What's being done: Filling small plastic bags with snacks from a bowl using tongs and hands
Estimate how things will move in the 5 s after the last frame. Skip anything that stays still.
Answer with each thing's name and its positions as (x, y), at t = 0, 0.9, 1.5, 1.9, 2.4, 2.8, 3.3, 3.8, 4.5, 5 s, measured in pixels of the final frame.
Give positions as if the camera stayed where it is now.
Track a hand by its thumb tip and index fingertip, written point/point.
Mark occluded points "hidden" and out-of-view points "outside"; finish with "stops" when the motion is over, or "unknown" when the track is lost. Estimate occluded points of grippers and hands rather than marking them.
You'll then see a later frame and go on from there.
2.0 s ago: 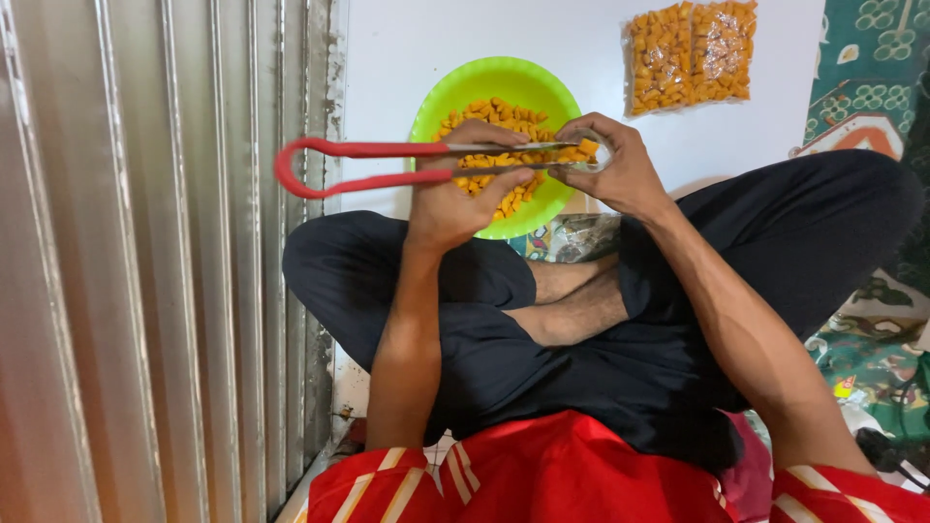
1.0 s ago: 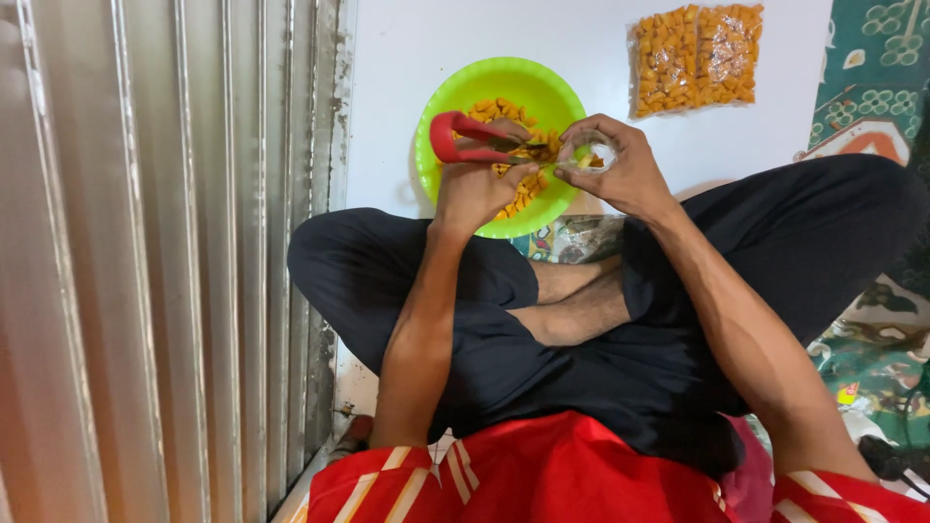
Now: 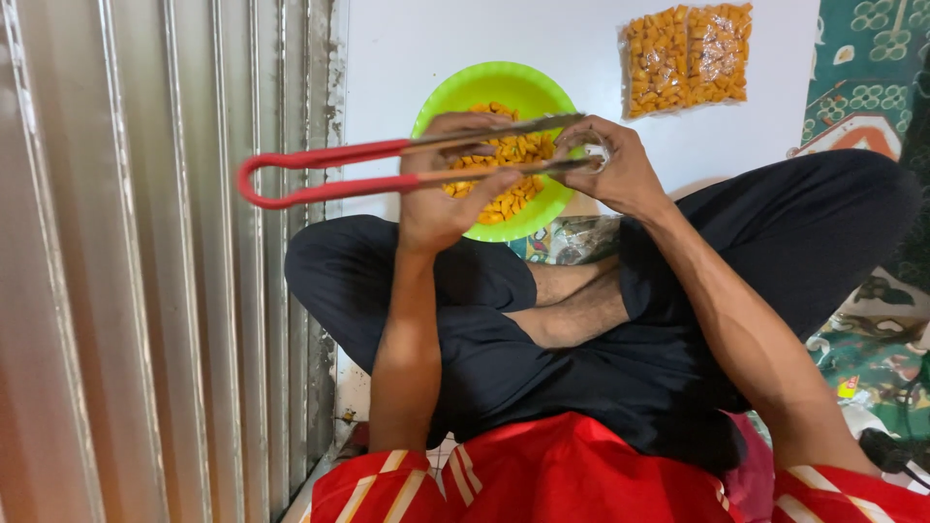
metal tongs with red handles: (417, 163) (403, 152) (390, 150) (490, 143) (394, 168) (419, 170) (464, 112) (493, 119) stops
small clear plastic bag partly filled with snacks: (587, 155) (585, 158) (583, 157) (585, 157) (584, 156) (589, 154) (617, 140) (607, 177) (592, 135) (593, 139)
left hand: (528, 172)/(496, 124) (493, 156)/(474, 136) (496, 151)/(464, 118) (529, 166)/(517, 132) (501, 168)/(476, 138) (531, 176)/(501, 131) (498, 145)/(448, 128) (541, 155)/(491, 107) (563, 168)/(559, 142) (565, 170)/(561, 156)
right hand: (556, 176)/(560, 144) (553, 174)/(558, 144) (553, 172)/(558, 141) (553, 173)/(559, 141) (556, 174)/(561, 139) (559, 173)/(562, 137) (634, 145)/(647, 109) (627, 189)/(628, 155) (598, 134)/(592, 121) (592, 145)/(596, 129)

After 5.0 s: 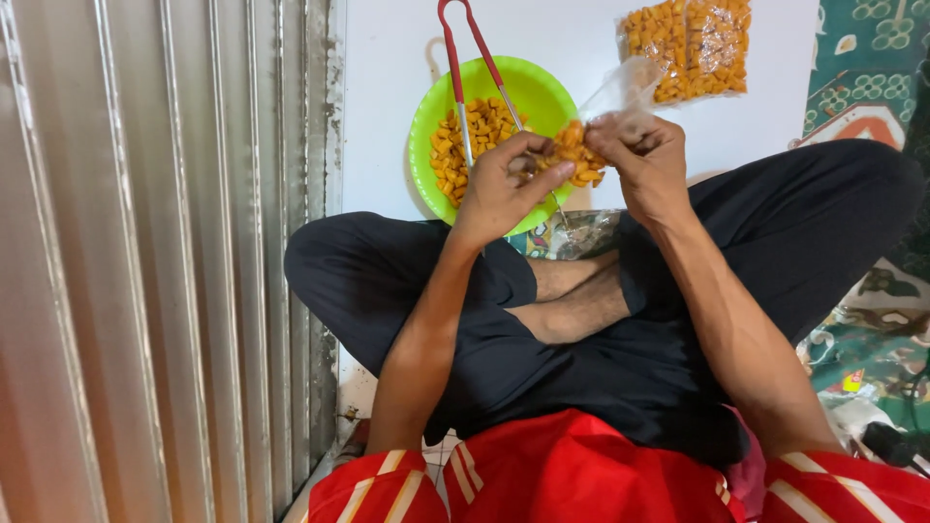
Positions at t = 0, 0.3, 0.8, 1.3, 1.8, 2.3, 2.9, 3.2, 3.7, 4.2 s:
small clear plastic bag partly filled with snacks: (589, 134) (580, 149) (561, 143) (562, 146) (563, 142) (578, 131) (570, 137) (571, 127) (567, 142) (568, 149)
left hand: (562, 165)/(558, 151) (559, 173)/(551, 162) (556, 167)/(551, 152) (554, 153)/(551, 149) (558, 159)/(545, 139) (556, 165)/(555, 131) (557, 162)/(552, 134) (553, 156)/(547, 131) (553, 153)/(552, 138) (557, 157)/(552, 151)
right hand: (588, 140)/(592, 124) (574, 150)/(581, 137) (567, 159)/(574, 139) (578, 147)/(581, 134) (564, 173)/(576, 144) (578, 154)/(592, 123) (570, 162)/(586, 139) (571, 161)/(585, 133) (585, 138)/(579, 129) (577, 146)/(590, 137)

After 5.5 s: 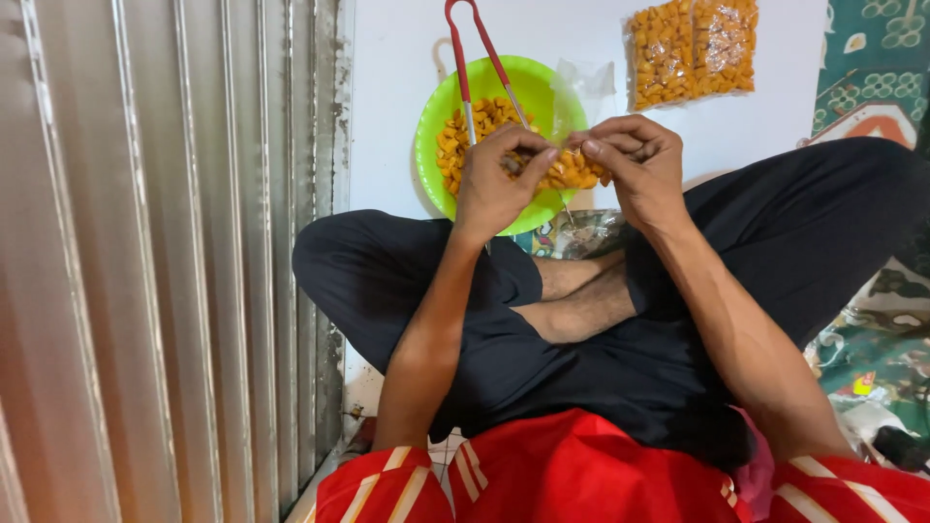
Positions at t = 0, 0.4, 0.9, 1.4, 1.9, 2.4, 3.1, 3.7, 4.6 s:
small clear plastic bag partly filled with snacks: (575, 145) (576, 145) (560, 146) (556, 146) (557, 150) (577, 140) (573, 157) (573, 155) (561, 157)
right hand: (583, 141)/(593, 128) (585, 138)/(593, 124) (578, 152)/(578, 147) (574, 149)/(571, 142) (575, 157)/(580, 153) (580, 147)/(588, 142) (583, 161)/(591, 162) (584, 153)/(589, 147) (573, 162)/(579, 163)

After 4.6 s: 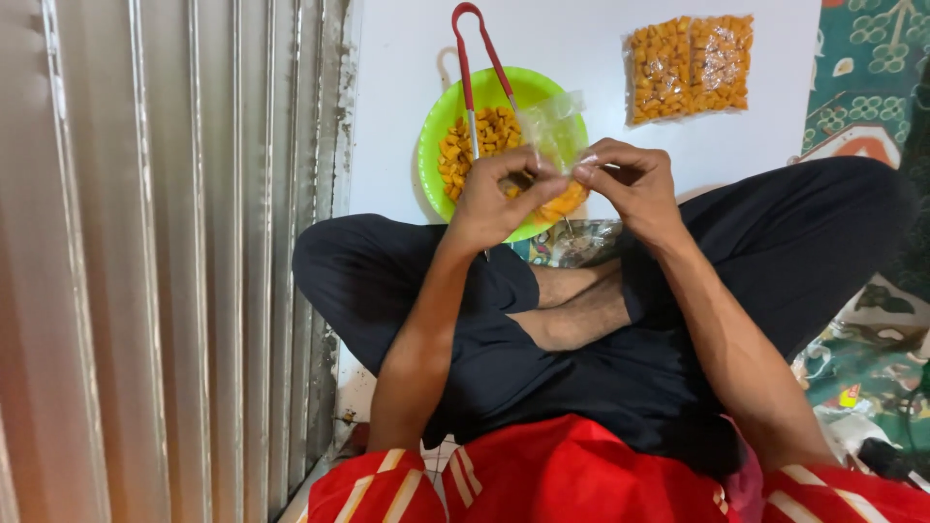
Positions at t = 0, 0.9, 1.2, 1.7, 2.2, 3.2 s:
left hand: (560, 178)/(553, 177) (552, 163)/(548, 156) (553, 177)/(542, 170) (557, 179)/(551, 174) stops

